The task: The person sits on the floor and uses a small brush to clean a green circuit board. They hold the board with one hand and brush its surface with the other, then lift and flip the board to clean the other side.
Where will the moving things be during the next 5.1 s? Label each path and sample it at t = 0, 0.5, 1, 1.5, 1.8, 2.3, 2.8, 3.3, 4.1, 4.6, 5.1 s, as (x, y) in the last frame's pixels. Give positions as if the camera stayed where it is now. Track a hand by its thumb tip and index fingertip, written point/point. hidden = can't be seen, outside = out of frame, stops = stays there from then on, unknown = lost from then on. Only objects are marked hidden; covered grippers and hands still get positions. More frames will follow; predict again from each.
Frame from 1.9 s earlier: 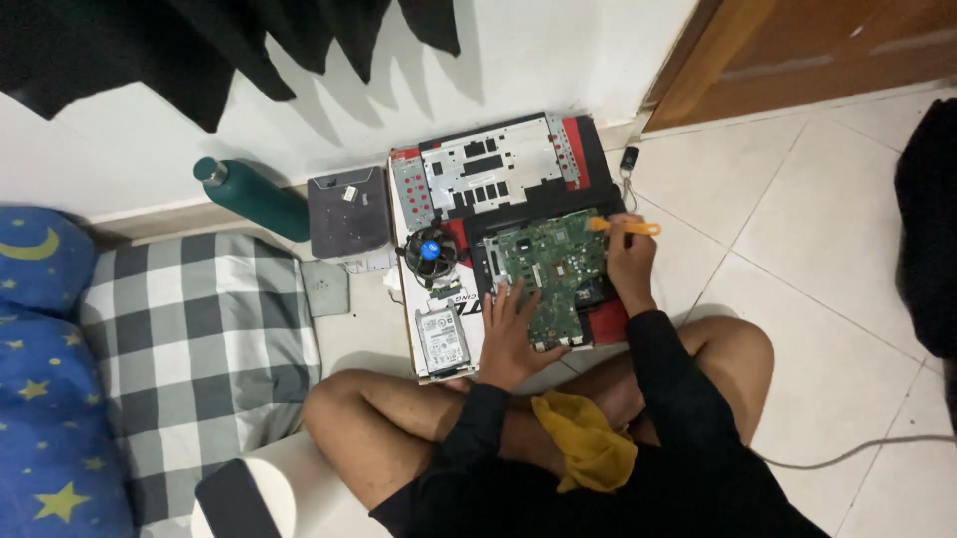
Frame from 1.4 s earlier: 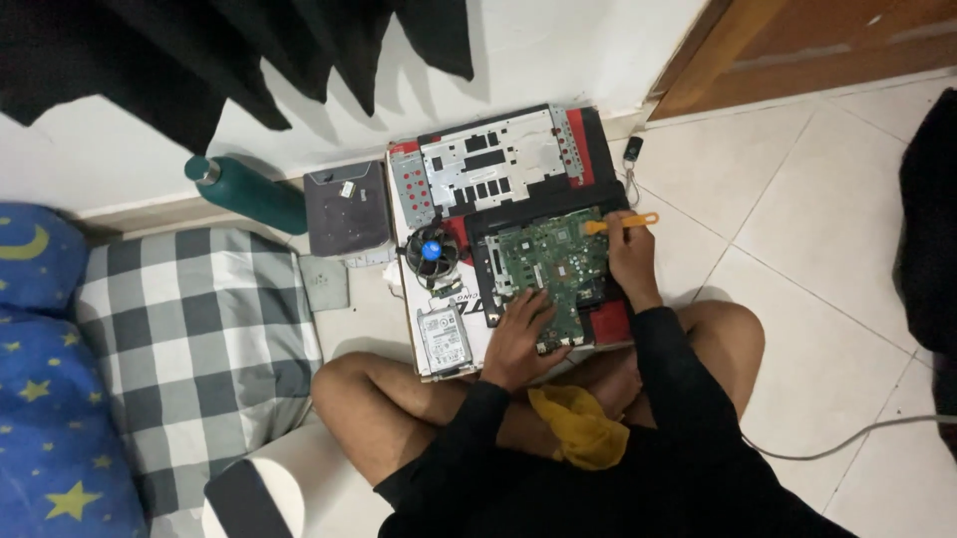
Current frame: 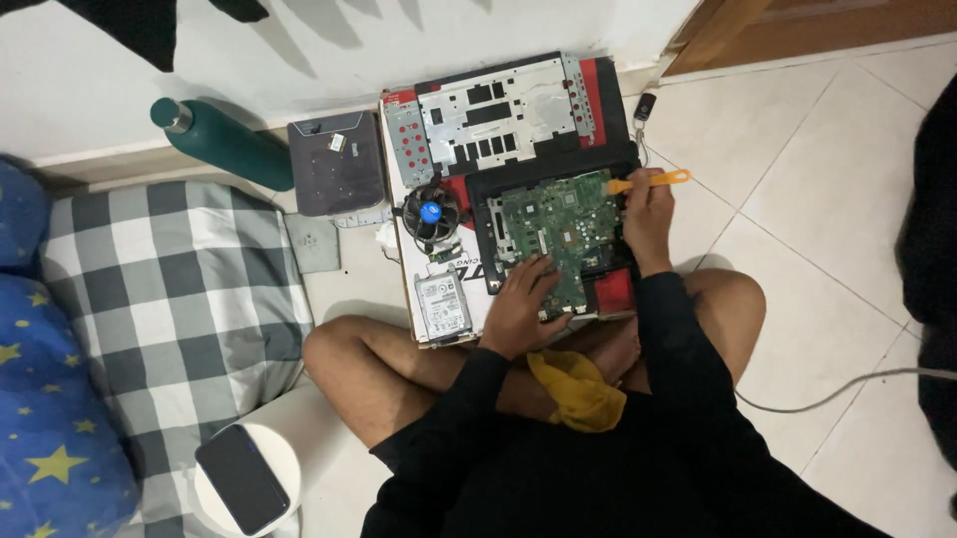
small orange brush: (646, 181) (639, 182) (628, 180) (594, 179) (573, 182) (605, 174) (593, 203) (618, 209) (627, 231) (620, 222) (618, 220)
right hand: (647, 173)/(629, 181) (635, 173)/(618, 182) (620, 172)/(609, 183) (582, 179)/(570, 183) (559, 179)/(552, 185) (593, 169)/(585, 177) (573, 205)/(567, 205) (597, 206)/(589, 213) (608, 229)/(601, 236) (601, 219)/(587, 230) (599, 222)/(587, 232)

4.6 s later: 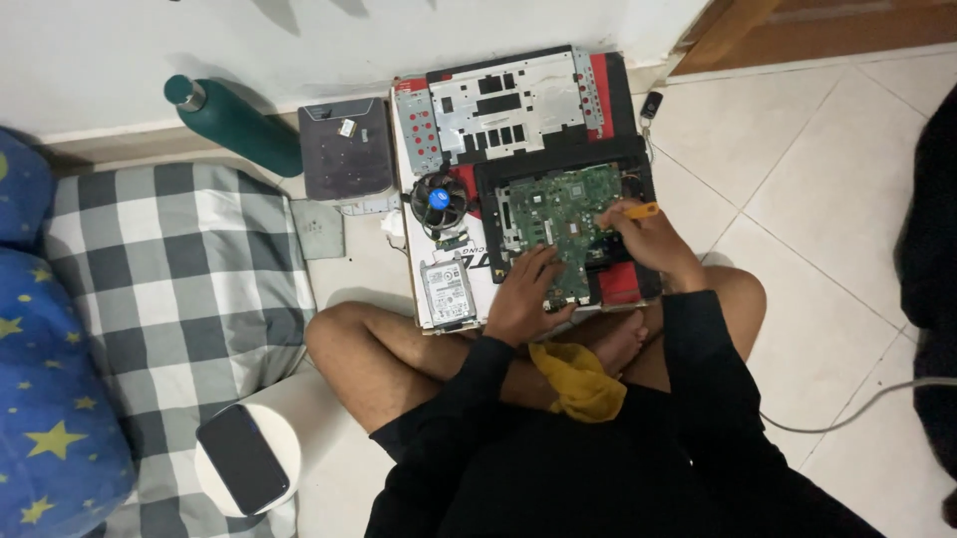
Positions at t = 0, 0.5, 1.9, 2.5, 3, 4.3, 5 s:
small orange brush: (628, 214) (626, 212) (619, 231) (603, 195) (611, 195) (615, 199) (600, 217)
right hand: (610, 210)/(595, 221) (608, 213)/(595, 223) (607, 230)/(591, 235) (592, 189)/(577, 198) (599, 197)/(582, 199) (598, 199)/(582, 192) (579, 213)/(565, 207)

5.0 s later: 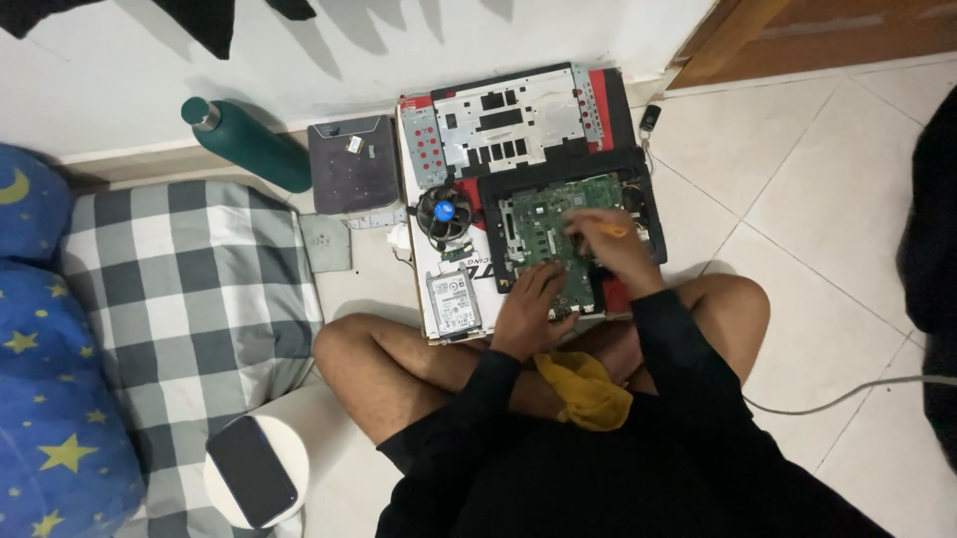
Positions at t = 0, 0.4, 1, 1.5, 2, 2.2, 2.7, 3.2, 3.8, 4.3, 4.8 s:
small orange brush: (601, 227) (624, 206) (581, 207) (631, 205) (641, 216) (621, 232) (612, 214) (631, 200) (646, 219) (660, 232) (649, 229)
right hand: (580, 224)/(567, 218) (608, 195)/(597, 188) (571, 201)/(558, 195) (615, 193)/(605, 185) (617, 206)/(606, 198) (594, 225)/(583, 223) (591, 211)/(582, 202) (611, 184)/(604, 179) (625, 200)/(612, 205) (627, 214)/(622, 222) (627, 210)/(613, 225)

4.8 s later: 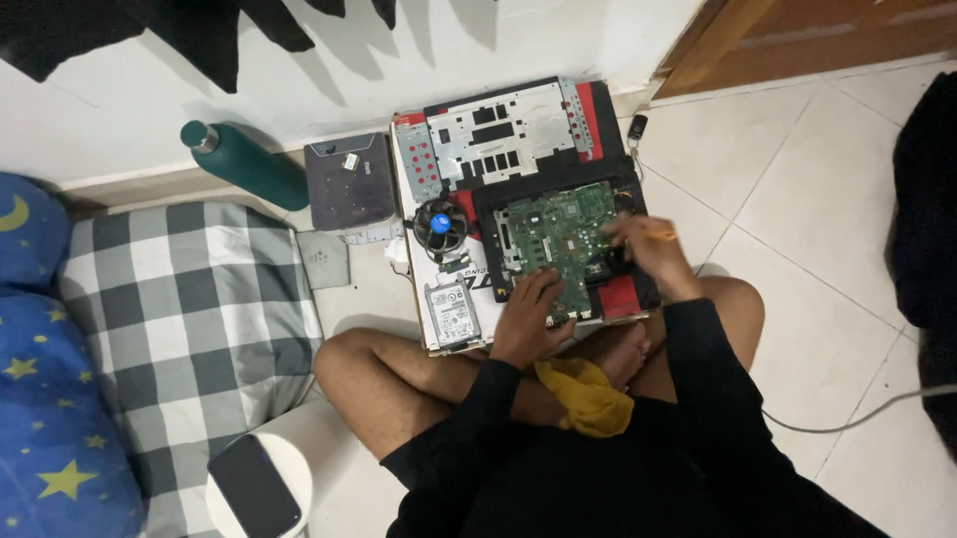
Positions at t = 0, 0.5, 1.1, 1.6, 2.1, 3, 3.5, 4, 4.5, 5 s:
small orange brush: (643, 235) (637, 237) (638, 244) (649, 232) (646, 242) (641, 239) (638, 234) (625, 231) (634, 222) (639, 208)
right hand: (621, 217)/(607, 232) (614, 229)/(607, 244) (612, 235)/(603, 248) (628, 216)/(615, 230) (624, 228)/(612, 241) (619, 222)/(607, 238) (619, 211)/(603, 232) (605, 209)/(596, 236) (608, 216)/(608, 243) (616, 210)/(616, 231)

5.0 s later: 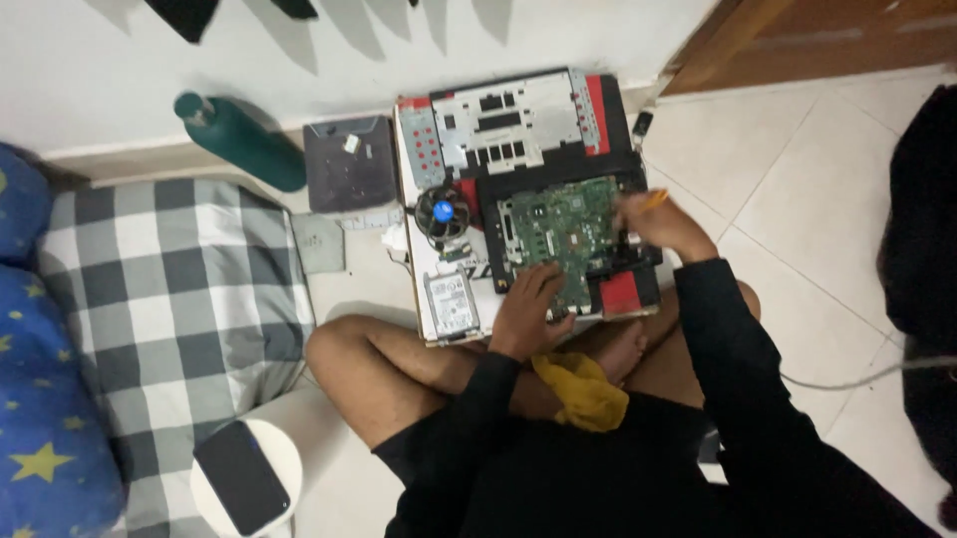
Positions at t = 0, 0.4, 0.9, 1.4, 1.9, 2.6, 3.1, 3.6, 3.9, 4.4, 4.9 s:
small orange brush: (643, 206) (625, 196) (600, 176) (587, 175) (566, 204) (617, 181) (618, 198) (607, 200) (630, 186) (636, 189) (597, 209)
right hand: (619, 207)/(618, 229) (599, 196)/(600, 194) (579, 187)/(583, 199) (566, 178)/(561, 188) (551, 208)/(544, 218) (593, 185)/(591, 193) (600, 205)/(592, 208) (582, 204)/(579, 213) (608, 186)/(606, 189) (619, 191)/(612, 192) (579, 209)/(568, 214)

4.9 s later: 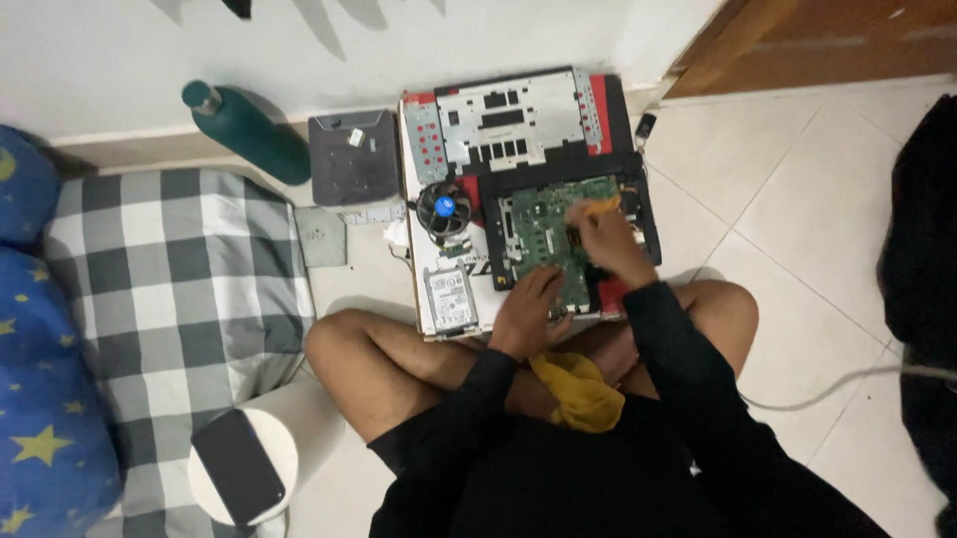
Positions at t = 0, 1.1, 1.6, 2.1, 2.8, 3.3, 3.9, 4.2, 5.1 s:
small orange brush: (595, 209) (576, 265) (588, 294) (588, 295) (592, 249) (591, 217) (575, 225) (629, 192) (625, 186)
left hand: (573, 313)/(563, 277) (568, 312)/(555, 272) (547, 317)/(540, 299) (541, 321)/(536, 306) stops
right hand: (577, 209)/(567, 214) (559, 271)/(555, 275) (568, 301)/(558, 300) (568, 299)/(560, 305) (563, 245)/(558, 247) (570, 219)/(563, 219) (561, 227)/(552, 232) (618, 193)/(611, 194) (613, 191)/(607, 191)

